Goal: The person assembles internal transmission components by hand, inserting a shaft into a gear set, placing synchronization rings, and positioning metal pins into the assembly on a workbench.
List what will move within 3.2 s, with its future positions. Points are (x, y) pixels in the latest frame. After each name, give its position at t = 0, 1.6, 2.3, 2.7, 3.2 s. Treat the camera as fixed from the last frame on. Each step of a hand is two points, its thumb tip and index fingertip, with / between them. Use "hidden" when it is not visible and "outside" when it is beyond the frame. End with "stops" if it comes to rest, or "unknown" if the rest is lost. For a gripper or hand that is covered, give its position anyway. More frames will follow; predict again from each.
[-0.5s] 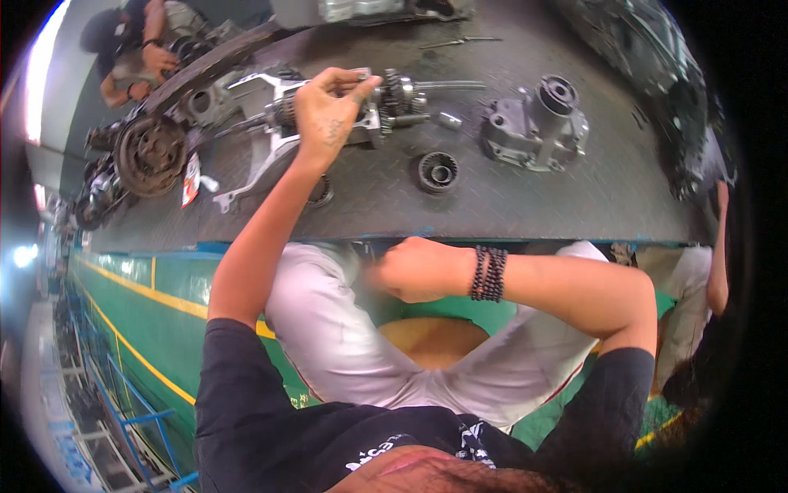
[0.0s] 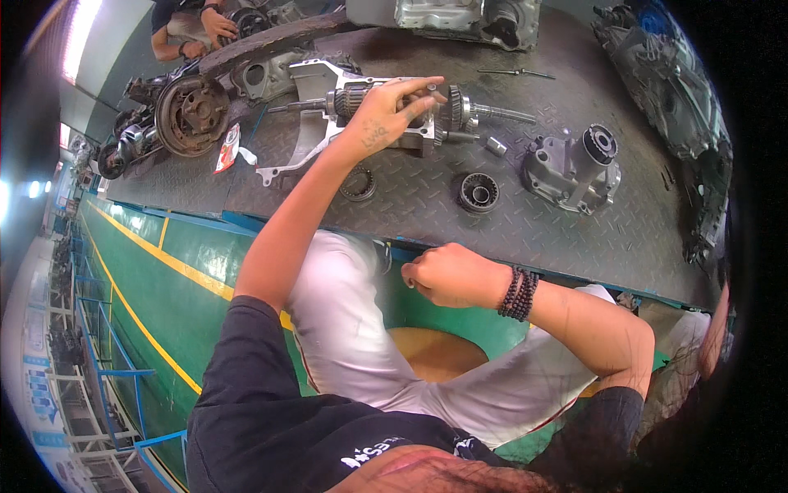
left hand: (434, 97)/(440, 78) (437, 98)/(421, 88) (440, 100)/(425, 86) (438, 98)/(421, 91) (428, 105)/(428, 91)
right hand: (423, 279)/(420, 277) (418, 266)/(418, 261) stops

